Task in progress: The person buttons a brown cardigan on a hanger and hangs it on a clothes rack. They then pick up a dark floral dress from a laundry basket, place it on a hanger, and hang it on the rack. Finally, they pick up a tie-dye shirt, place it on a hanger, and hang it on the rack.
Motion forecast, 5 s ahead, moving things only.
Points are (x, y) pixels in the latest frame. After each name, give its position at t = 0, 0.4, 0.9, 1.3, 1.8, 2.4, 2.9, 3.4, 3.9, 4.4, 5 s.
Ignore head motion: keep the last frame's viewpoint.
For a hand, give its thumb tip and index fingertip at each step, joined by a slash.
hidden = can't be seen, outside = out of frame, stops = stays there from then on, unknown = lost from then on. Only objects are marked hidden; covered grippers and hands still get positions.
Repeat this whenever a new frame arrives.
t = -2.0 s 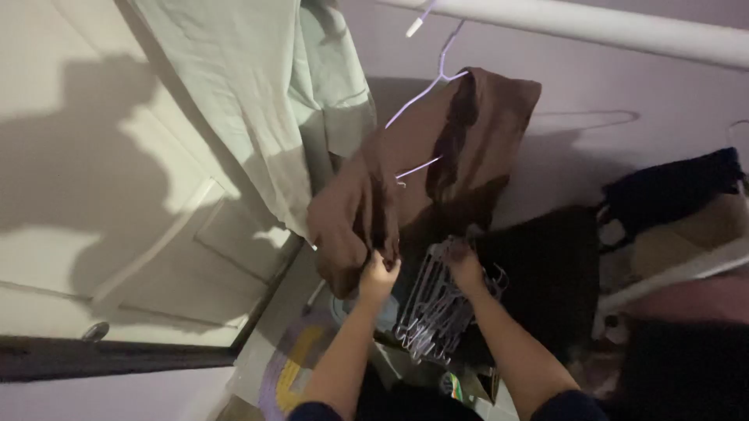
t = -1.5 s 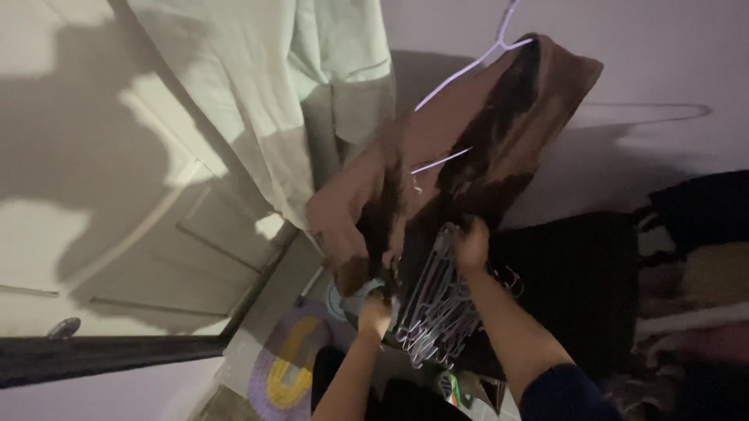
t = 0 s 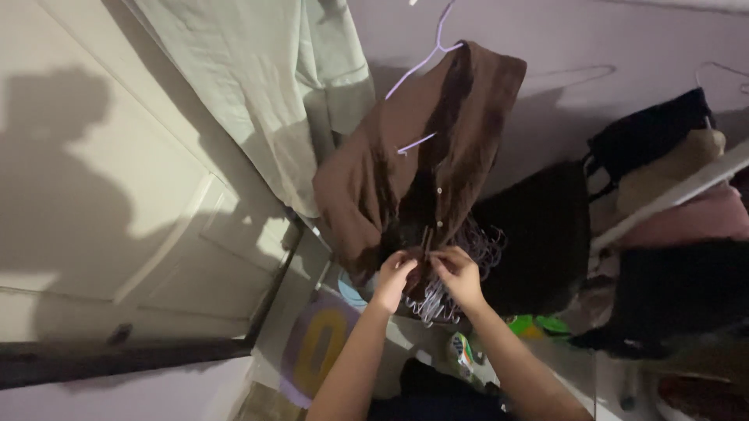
brown button-up cardigan: (418, 166) (414, 183) (398, 196) (394, 197) (399, 195) (417, 178) (428, 196) (434, 199) (428, 192) (422, 194) (420, 194)
left hand: (416, 261)/(415, 256) (420, 299)/(419, 287) (398, 321)/(397, 308) (391, 320)/(386, 315) (395, 318)/(384, 305) (400, 312)/(390, 301) (398, 290)/(393, 286) (405, 284)/(412, 275) (437, 284)/(430, 285) (430, 298)/(423, 294) (428, 302)/(424, 299)
right hand: (431, 258)/(431, 253) (422, 287)/(427, 285) (408, 311)/(408, 310) (401, 319)/(403, 316) (416, 322)/(415, 314) (464, 270)/(464, 264) (435, 245)/(479, 235) (452, 241)/(452, 240) (454, 262)/(460, 259) (435, 302)/(440, 293) (428, 312)/(435, 304)

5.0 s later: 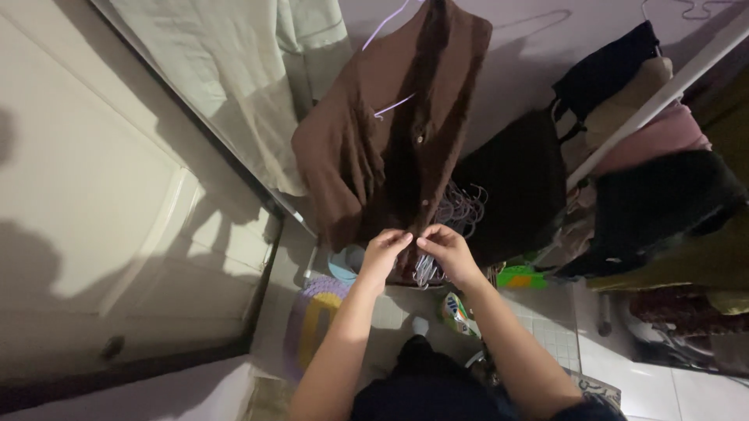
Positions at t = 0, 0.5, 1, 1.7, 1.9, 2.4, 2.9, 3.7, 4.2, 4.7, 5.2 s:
left hand: (412, 234)/(409, 234) (411, 242)/(393, 217) (407, 242)/(391, 210) (405, 250)/(402, 215) (405, 249)/(401, 219) (408, 243)/(399, 243) (407, 246)/(402, 243) (404, 250)/(404, 244) (405, 246)/(400, 243) (405, 242)/(401, 240) (400, 241)/(394, 239)

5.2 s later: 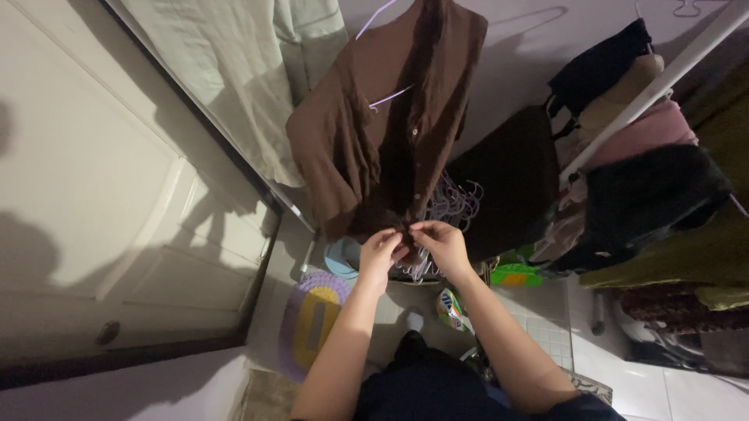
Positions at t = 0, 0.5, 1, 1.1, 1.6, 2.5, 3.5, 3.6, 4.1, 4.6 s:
brown button-up cardigan: (385, 122) (384, 124) (383, 127) (382, 128) (377, 129) (373, 131) (384, 141) (385, 141) (381, 139) (367, 131)
left hand: (402, 233)/(396, 231) (404, 237)/(398, 234) (402, 244)/(402, 238) (398, 243)/(401, 236) (405, 245)/(402, 243) (389, 230)/(381, 242) (393, 256)/(385, 234) (397, 253)/(392, 232) (406, 239)/(401, 239) (385, 227)/(375, 227)
right hand: (414, 234)/(414, 227) (412, 237)/(419, 222) (415, 240)/(414, 228) (412, 240)/(413, 230) (409, 242)/(411, 230) (411, 252)/(413, 230) (418, 251)/(412, 214) (413, 239)/(407, 216) (405, 216)/(408, 214) (406, 222)/(412, 217)

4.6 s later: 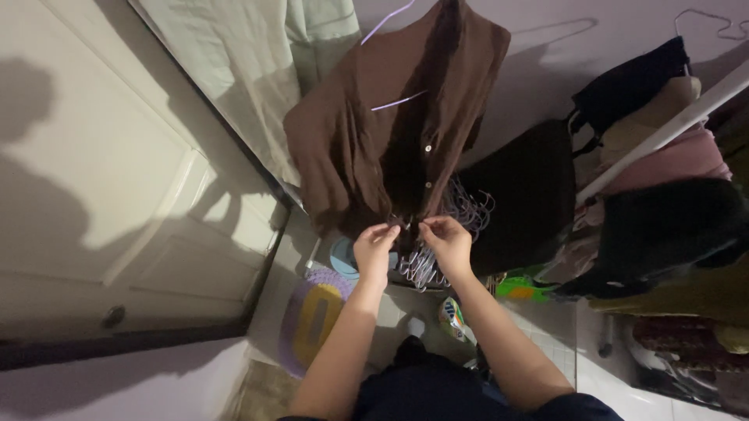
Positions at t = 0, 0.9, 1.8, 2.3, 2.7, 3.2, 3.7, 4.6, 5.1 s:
left hand: (399, 228)/(389, 226) (411, 229)/(402, 222) (411, 221)/(402, 215) (410, 223)/(405, 216) (411, 229)/(406, 222) (407, 228)/(397, 220) (396, 209)/(387, 206) (421, 222)/(404, 216) (402, 213)/(391, 215)
right hand: (422, 226)/(428, 221) (417, 228)/(423, 220) (418, 225)/(418, 219) (419, 223)/(421, 219) (414, 227)/(417, 222) (418, 228)/(432, 214) (411, 236)/(419, 217) (419, 211)/(423, 208) (429, 209)/(432, 208)

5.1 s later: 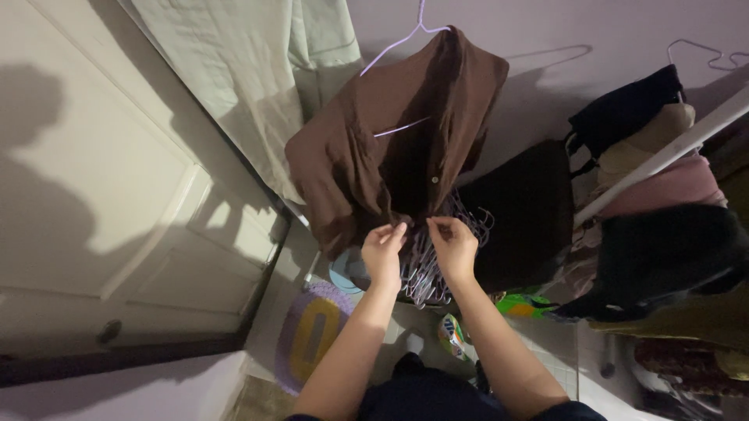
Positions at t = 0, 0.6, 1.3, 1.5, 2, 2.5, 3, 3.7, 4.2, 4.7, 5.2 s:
left hand: (404, 225)/(393, 227) (420, 223)/(413, 219) (419, 220)/(415, 220) (417, 221)/(413, 221) (418, 230)/(411, 225) (412, 227)/(409, 226) (417, 203)/(384, 194) (419, 212)/(406, 203) (391, 202)/(381, 201) (409, 194)/(397, 191) (410, 193)/(401, 193)
right hand: (431, 222)/(434, 221) (427, 223)/(429, 222) (431, 219)/(428, 221) (426, 222)/(426, 221) (418, 229)/(426, 224) (422, 224)/(424, 222) (415, 227)/(418, 226) (422, 196)/(428, 193) (423, 197)/(428, 195) (421, 194)/(421, 191) (420, 190)/(420, 191)

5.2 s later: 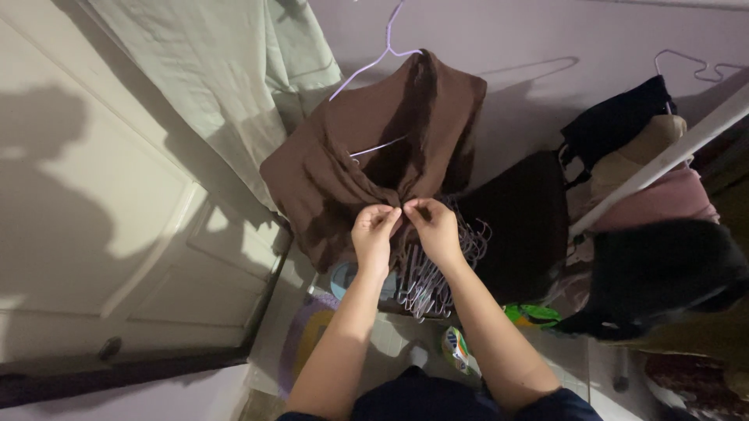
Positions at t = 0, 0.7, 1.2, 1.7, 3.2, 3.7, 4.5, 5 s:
brown button-up cardigan: (373, 159) (376, 162) (379, 162) (372, 163) (376, 167) (360, 187) (361, 176) (378, 177)
purple clothes hanger: (386, 81) (386, 81) (386, 81) (386, 81) (386, 81) (369, 99) (365, 99) (383, 84)
left hand: (400, 208)/(391, 208) (400, 211)/(394, 208) (403, 215)/(400, 209) (395, 213)/(393, 208) (347, 121)/(319, 107) (315, 128)/(311, 121) (327, 96)/(317, 108) (349, 105)/(309, 86)
right hand: (408, 205)/(409, 205) (409, 207)/(410, 204) (407, 211)/(422, 197) (407, 205)/(412, 194) (434, 66)/(434, 59) (416, 84)/(417, 71) (396, 97)/(399, 75) (392, 58)/(392, 50)

